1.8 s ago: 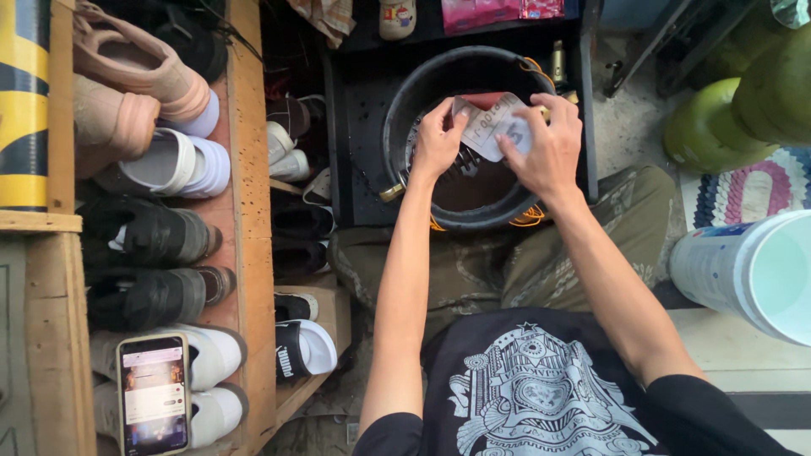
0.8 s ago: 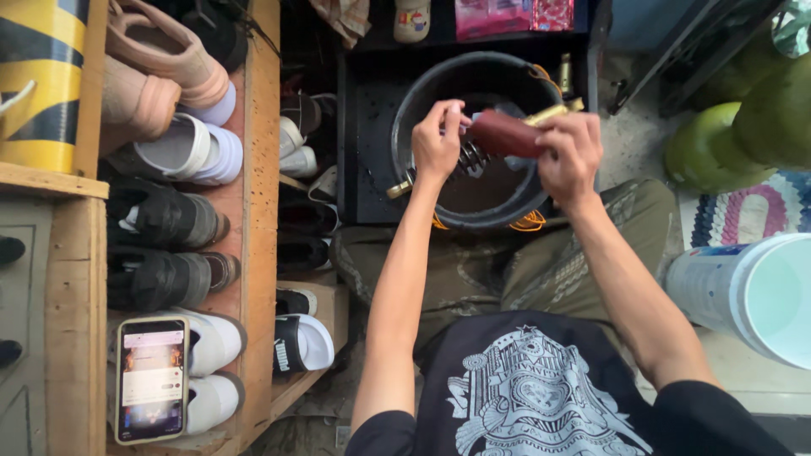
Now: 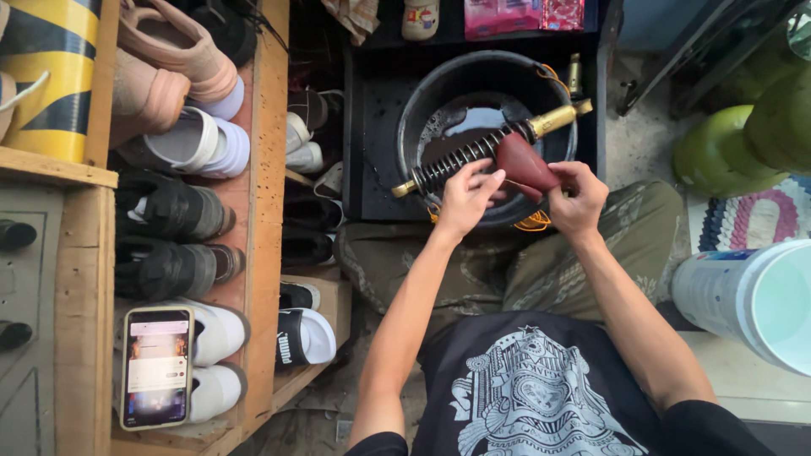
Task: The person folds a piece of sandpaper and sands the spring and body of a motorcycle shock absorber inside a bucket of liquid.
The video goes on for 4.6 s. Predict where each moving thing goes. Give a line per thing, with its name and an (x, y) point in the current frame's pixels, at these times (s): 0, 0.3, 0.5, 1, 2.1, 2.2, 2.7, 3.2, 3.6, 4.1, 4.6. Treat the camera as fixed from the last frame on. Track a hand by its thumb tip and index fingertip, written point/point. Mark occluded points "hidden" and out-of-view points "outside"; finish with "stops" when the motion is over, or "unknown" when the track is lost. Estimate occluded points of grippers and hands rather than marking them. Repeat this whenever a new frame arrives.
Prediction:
reddish-brown sandpaper sheet: (526, 166) (518, 148) (520, 146) (517, 145) (526, 143) (525, 141) (521, 133) (519, 139) (521, 128) (519, 135) (494, 105)
left hand: (500, 175)/(492, 161) (505, 156)/(497, 136) (507, 149)/(494, 138) (506, 120)/(501, 111) (494, 135)/(501, 124) (494, 133)/(500, 123) (489, 135)/(497, 123) (492, 136)/(499, 127) (501, 124)/(506, 117) (504, 130)/(514, 112) (500, 162)/(475, 140)
right hand: (553, 177)/(555, 165) (539, 174)/(545, 152) (547, 160)/(535, 132) (538, 148)/(531, 123) (535, 145)/(532, 128) (540, 143)/(533, 126) (550, 129)/(536, 125) (550, 137)/(539, 128) (549, 131)/(545, 120) (543, 141)/(540, 123) (508, 99)/(505, 89)

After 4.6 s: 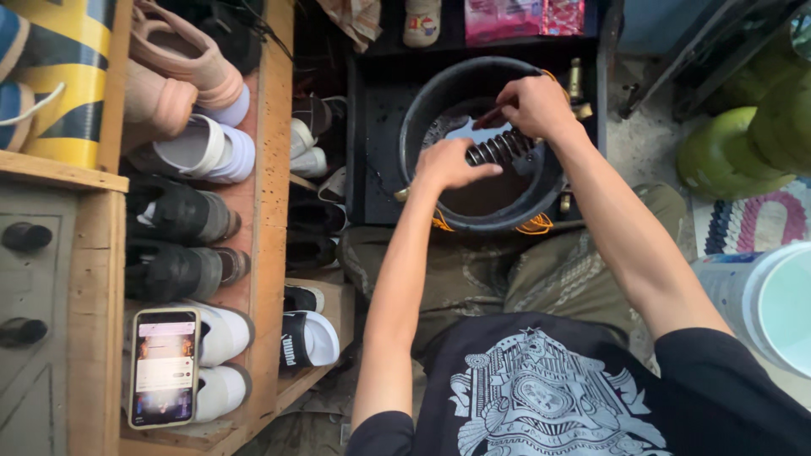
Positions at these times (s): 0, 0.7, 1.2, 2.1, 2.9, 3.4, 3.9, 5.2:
gold shock absorber with black spring: (489, 152) (489, 153) (460, 128) (463, 154) (465, 154) (456, 171) (471, 155) (480, 156)
left hand: (498, 171)/(473, 150) (480, 181)/(462, 153) (442, 154)/(434, 131) (466, 147)/(459, 145) (465, 156)/(466, 142) (467, 164)/(464, 157) (461, 192)/(461, 164) (471, 179)/(466, 165)
right hand: (506, 109)/(502, 99) (526, 152)/(513, 122) (478, 146)/(476, 101) (487, 131)/(479, 142) (490, 140)/(495, 146) (444, 151)/(443, 173) (506, 146)/(500, 157) (509, 151)/(521, 145)

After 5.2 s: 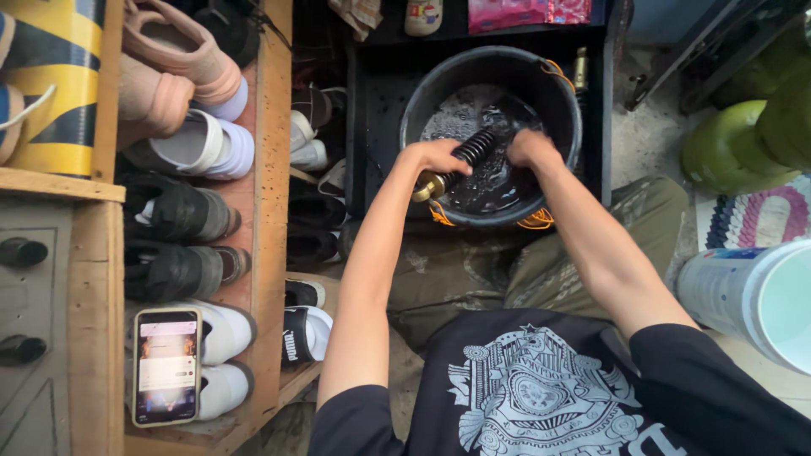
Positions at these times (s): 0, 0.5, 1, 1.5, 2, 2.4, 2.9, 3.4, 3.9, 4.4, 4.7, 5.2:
reddish-brown sandpaper sheet: hidden hidden hidden hidden hidden hidden hidden (517, 151) (514, 131) (510, 127) stops
gold shock absorber with black spring: (476, 149) (476, 145) (480, 160) (468, 141) (465, 123) (484, 125) (487, 142) (488, 141) (488, 145) (485, 144) stops
left hand: (468, 172)/(462, 159) (474, 173)/(465, 153) (496, 138)/(478, 140) (478, 113)/(480, 129) (474, 80)/(485, 106) (515, 129)/(499, 124) (519, 154)/(501, 116) (501, 154)/(478, 135) (487, 170)/(473, 143) (477, 151)/(474, 134) (477, 151)/(475, 133) (481, 157)/(473, 141)
right hand: (506, 144)/(518, 139) (483, 119)/(481, 128) (504, 157)/(509, 156) (487, 190)/(488, 182) (479, 178)/(474, 166) (513, 166)/(513, 159) (504, 176)/(520, 176) (523, 154)/(527, 155) (514, 126)/(525, 148) (511, 122)/(508, 128) stops

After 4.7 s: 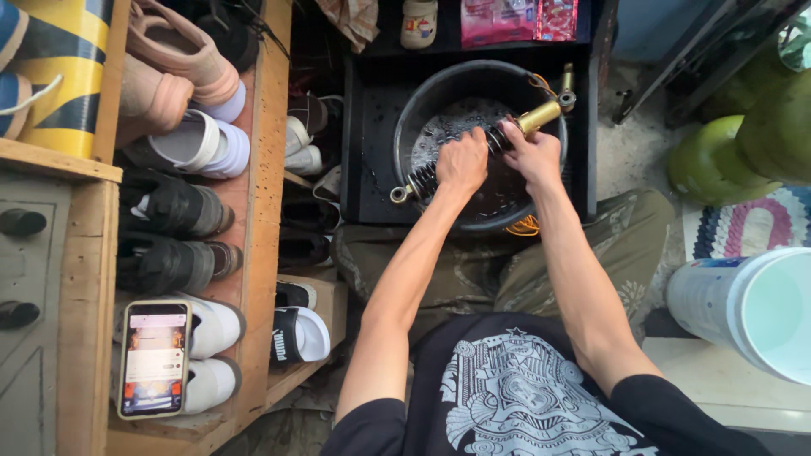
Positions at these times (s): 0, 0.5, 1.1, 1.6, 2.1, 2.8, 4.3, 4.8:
reddish-brown sandpaper sheet: (507, 127) (507, 131) (507, 120) (500, 114) (503, 115) (505, 117) (501, 104) (511, 115)
left hand: (476, 156)/(473, 138) (479, 162)/(472, 146) (487, 164)/(477, 148) (488, 159)/(479, 145) (490, 167)/(474, 143) (480, 151)/(471, 126) (488, 155)/(478, 132) (489, 156)/(484, 138)
right hand: (505, 126)/(503, 131) (510, 130)/(506, 133) (511, 121)/(513, 134) (506, 116)/(508, 122) (508, 116)/(502, 116) (511, 122)/(504, 130) (508, 107)/(507, 126) (518, 118)/(516, 132)

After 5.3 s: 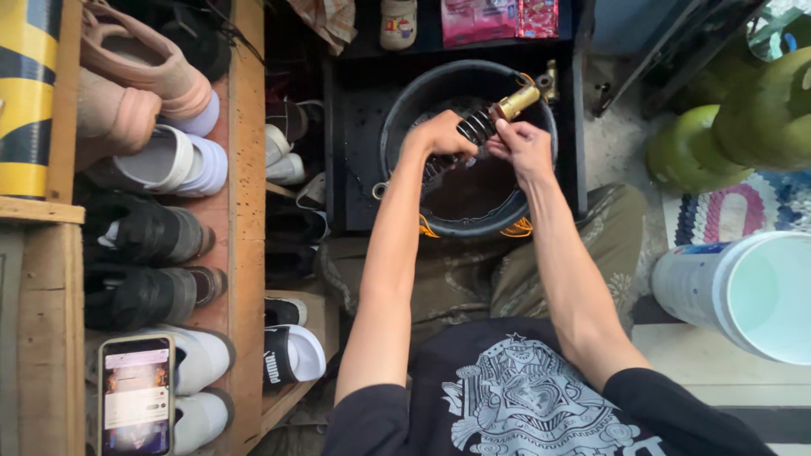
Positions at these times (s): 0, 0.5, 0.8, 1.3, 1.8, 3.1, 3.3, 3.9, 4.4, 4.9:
reddish-brown sandpaper sheet: (495, 114) (483, 98) (486, 105) (478, 99) (477, 107) (481, 101) (491, 103) (495, 102) (479, 99) (503, 104)
left hand: (472, 155)/(471, 147) (468, 147)/(461, 114) (458, 139)/(452, 119) (465, 151)/(457, 130) (476, 160)/(477, 149) (466, 156)/(456, 136) (468, 154)/(464, 147) (466, 159)/(466, 152) (468, 158)/(466, 148) (470, 153)/(454, 117)
right hand: (497, 119)/(497, 131) (489, 101)/(488, 111) (491, 113)/(488, 119) (489, 102)/(486, 111) (487, 109)/(482, 116) (494, 103)/(491, 119) (501, 108)/(491, 116) (503, 110)/(491, 118) (490, 98)/(494, 110) (510, 111)/(495, 114)

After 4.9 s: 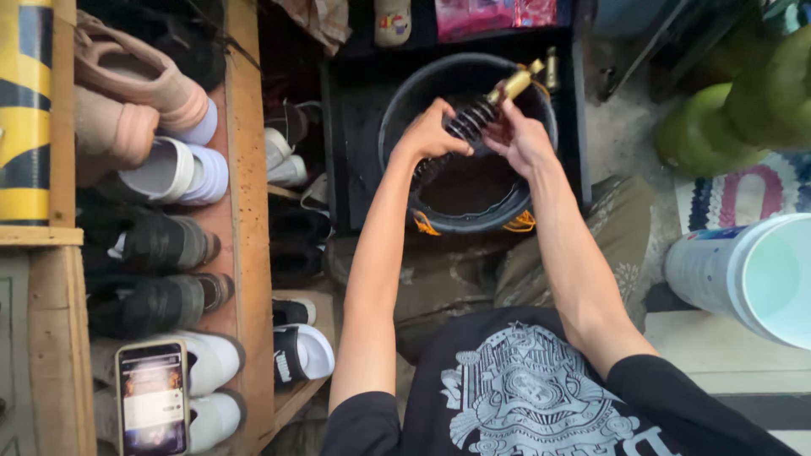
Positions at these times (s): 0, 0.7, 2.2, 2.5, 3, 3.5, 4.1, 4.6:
reddish-brown sandpaper sheet: (498, 99) (494, 88) (481, 96) (481, 92) (479, 96) (486, 104) (489, 98) (475, 93)
left hand: (466, 150)/(448, 115) (467, 146)/(445, 122) (471, 147)/(450, 125) (467, 143)/(452, 127) (470, 148)/(466, 123) (467, 153)/(466, 123) (469, 151)/(455, 131) (468, 148)/(449, 130)
right hand: (505, 106)/(491, 109) (502, 91)/(489, 107) (487, 101)/(484, 107) (489, 100)/(476, 96) (485, 94)/(473, 101) (495, 107)/(480, 101) (495, 100)/(484, 107) (488, 97)/(490, 110)

